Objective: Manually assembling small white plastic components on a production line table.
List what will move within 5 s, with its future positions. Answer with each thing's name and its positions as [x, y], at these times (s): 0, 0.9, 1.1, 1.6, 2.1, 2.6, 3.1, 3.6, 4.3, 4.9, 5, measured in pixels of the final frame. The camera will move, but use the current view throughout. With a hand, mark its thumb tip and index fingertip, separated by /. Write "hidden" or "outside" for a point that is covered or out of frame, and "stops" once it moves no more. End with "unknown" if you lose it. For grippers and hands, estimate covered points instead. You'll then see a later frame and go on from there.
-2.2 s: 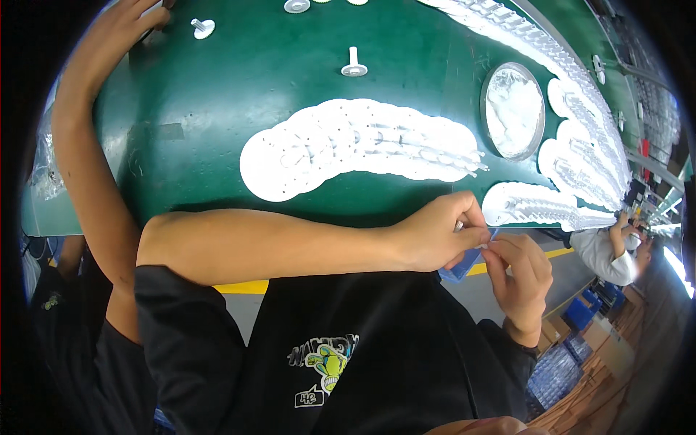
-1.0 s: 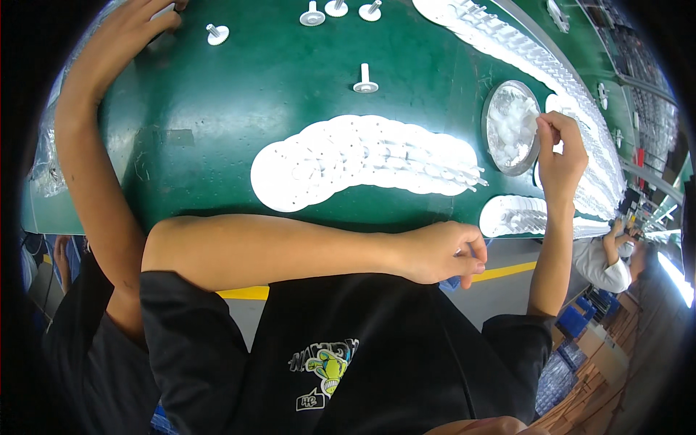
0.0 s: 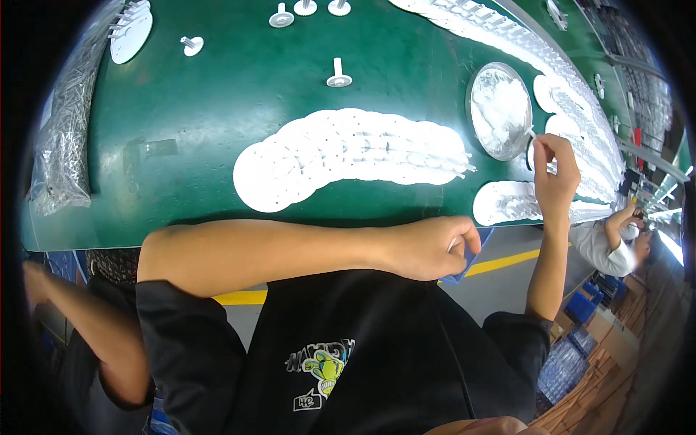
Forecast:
small white plastic sleeve: [532, 134] [414, 152] [400, 153] [389, 154] hidden hidden hidden hidden hidden hidden hidden
small white plastic sleeve: hidden hidden hidden hidden hidden [543, 137] [523, 102] [523, 100] [521, 149] [538, 144] [526, 141]
left hand: [467, 261]/[468, 257] [473, 293]/[464, 269] [473, 294]/[466, 268] [473, 293]/[465, 267] [467, 282]/[460, 262] [469, 271]/[472, 241] [465, 272]/[470, 250] [463, 274]/[468, 253] [462, 274]/[464, 257] [458, 276]/[462, 260] [456, 277]/[461, 261]
right hand: [537, 144]/[541, 139] [422, 163]/[427, 146] [415, 173]/[411, 150] [410, 180]/[400, 155] [458, 277]/[463, 259] [544, 153]/[547, 144] [529, 108]/[531, 102] [529, 109]/[533, 105] [528, 159]/[531, 152] [540, 150]/[548, 148] [532, 148]/[543, 145]

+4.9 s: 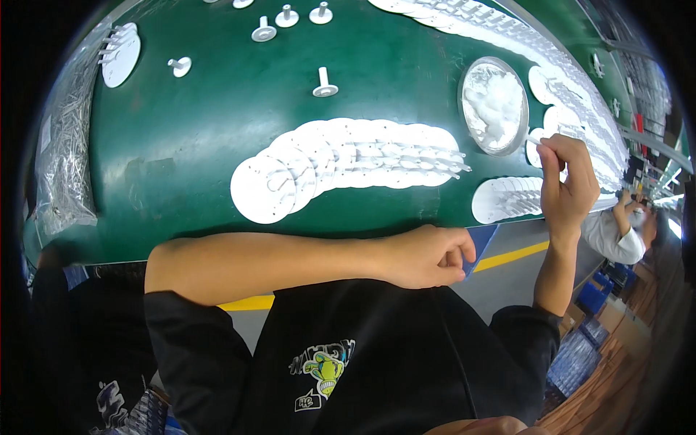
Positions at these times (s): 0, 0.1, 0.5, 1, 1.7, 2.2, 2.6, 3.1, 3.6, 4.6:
white plastic gear with shaft: [324, 86] [324, 86] [324, 86] [324, 86] [324, 86] [324, 86] [324, 86] [324, 86] outside hidden
small white plastic sleeve: [534, 139] [521, 137] [379, 162] [356, 164] [386, 132] [362, 156] [362, 161] hidden hidden hidden
right hand: [537, 145]/[545, 142] [527, 143]/[538, 140] [415, 175]/[396, 153] [395, 184]/[367, 161] [398, 143]/[391, 125] [385, 170]/[371, 154] [390, 175]/[371, 158] [361, 113]/[343, 81] [347, 14]/outside [515, 111]/[512, 102]

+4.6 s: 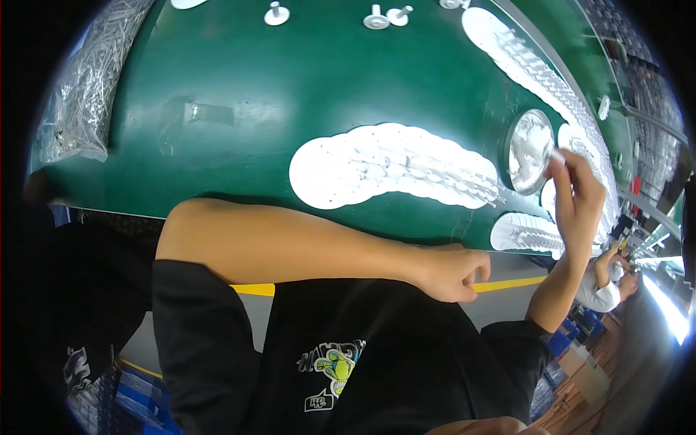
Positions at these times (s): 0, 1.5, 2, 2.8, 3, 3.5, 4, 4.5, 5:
small white plastic sleeve: [555, 156] [548, 160] [557, 169] [552, 188] [544, 185] [451, 182] [435, 170] [416, 166] hidden
left hand: [470, 300]/[479, 278] [486, 282]/[472, 286] [484, 284]/[470, 287] [483, 286]/[469, 289] [480, 286]/[469, 287] [448, 302]/[445, 293] [457, 297]/[454, 285] [474, 298]/[465, 285] [482, 288]/[477, 272]
right hand: [552, 164]/[551, 156] [549, 171]/[554, 166] [559, 178]/[561, 174] [554, 195]/[559, 193] [547, 192]/[555, 191] [464, 208]/[473, 184] [454, 194]/[459, 169] [438, 192]/[429, 166] [483, 296]/[494, 282]

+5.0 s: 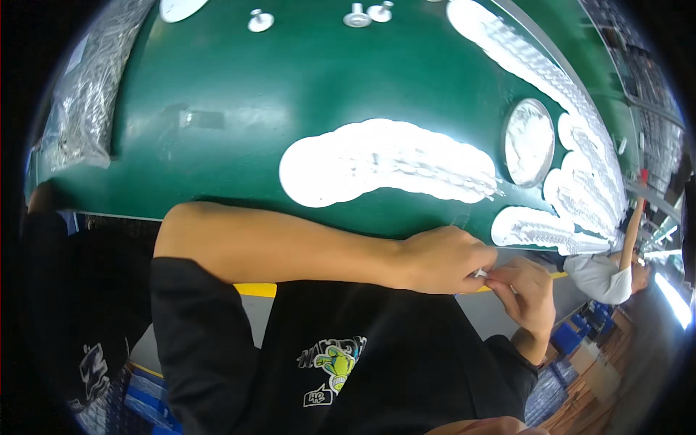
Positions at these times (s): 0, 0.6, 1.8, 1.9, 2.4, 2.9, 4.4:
white plastic gear with shaft: [357, 17] [357, 17] [357, 17] [357, 17] [357, 17] [357, 17] [372, 26]
small white plastic sleeve: [481, 273] [550, 172] [552, 172] [550, 171] [404, 175] [383, 166] hidden
left hand: [482, 283]/[477, 267] [471, 275]/[494, 252] [471, 278]/[480, 269] [471, 278]/[480, 269] [474, 272]/[477, 271] [482, 267]/[479, 268] [476, 278]/[481, 266]
right hand: [483, 291]/[494, 276] [555, 183]/[559, 178] [557, 176]/[562, 175] [555, 176]/[560, 174] [438, 215]/[420, 172] [418, 184]/[394, 166] [379, 35]/[370, 16]

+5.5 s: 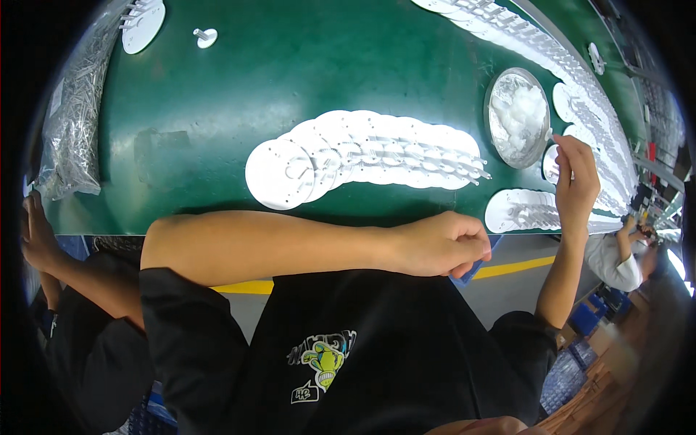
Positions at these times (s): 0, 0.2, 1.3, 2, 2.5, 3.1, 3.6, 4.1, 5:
row of overlapping white discs: [363, 149] [363, 149] [363, 149] [363, 149] [363, 149] [363, 149] [363, 149] [363, 149] [393, 164]
small white plastic sleeve: [550, 135] [541, 147] [523, 164] [526, 180] [313, 176] [316, 176] hidden hidden hidden
left hand: [487, 250]/[482, 262] [489, 255]/[481, 265] [482, 262]/[476, 269] [472, 265]/[485, 261] [480, 261]/[486, 264] [479, 264]/[485, 268] [479, 258]/[486, 259] [454, 296]/[454, 287] [452, 207]/[499, 173]
right hand: [559, 153]/[559, 146] [554, 163]/[552, 150] [533, 173]/[531, 162] [535, 181]/[540, 177] [331, 185]/[317, 165] [331, 179]/[321, 169] [354, 186]/[325, 164] [494, 264]/[465, 254] [459, 162]/[469, 156]

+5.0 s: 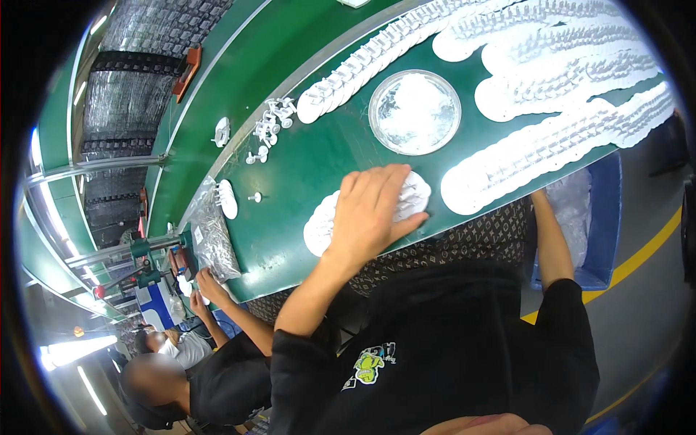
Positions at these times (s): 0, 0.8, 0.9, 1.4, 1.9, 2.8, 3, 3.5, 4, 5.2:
small stack of white pinned discs: [226, 199] [226, 199] [226, 199] [229, 186] [266, 225] [337, 240] [335, 243] [364, 241] [357, 248] [374, 249]
small white plastic sleeve: hidden hidden hidden hidden hidden hidden hidden hidden [604, 239] [414, 88]
left hand: [417, 216]/[409, 168] [341, 200]/[318, 181] [256, 210]/[243, 208] [236, 177]/[216, 183] [281, 222]/[250, 209] [346, 246]/[323, 221] [342, 249]/[320, 224] [363, 252]/[344, 213] [346, 262]/[323, 217] [438, 309]/[434, 305]
right hand: [519, 163]/[523, 150] [534, 183]/[536, 170] [539, 189]/[539, 176] [540, 182]/[539, 169] [549, 179]/[547, 168] [541, 178]/[544, 173] [541, 177]/[542, 172] [569, 215]/[568, 210] [603, 246]/[597, 224] [427, 89]/[414, 86]

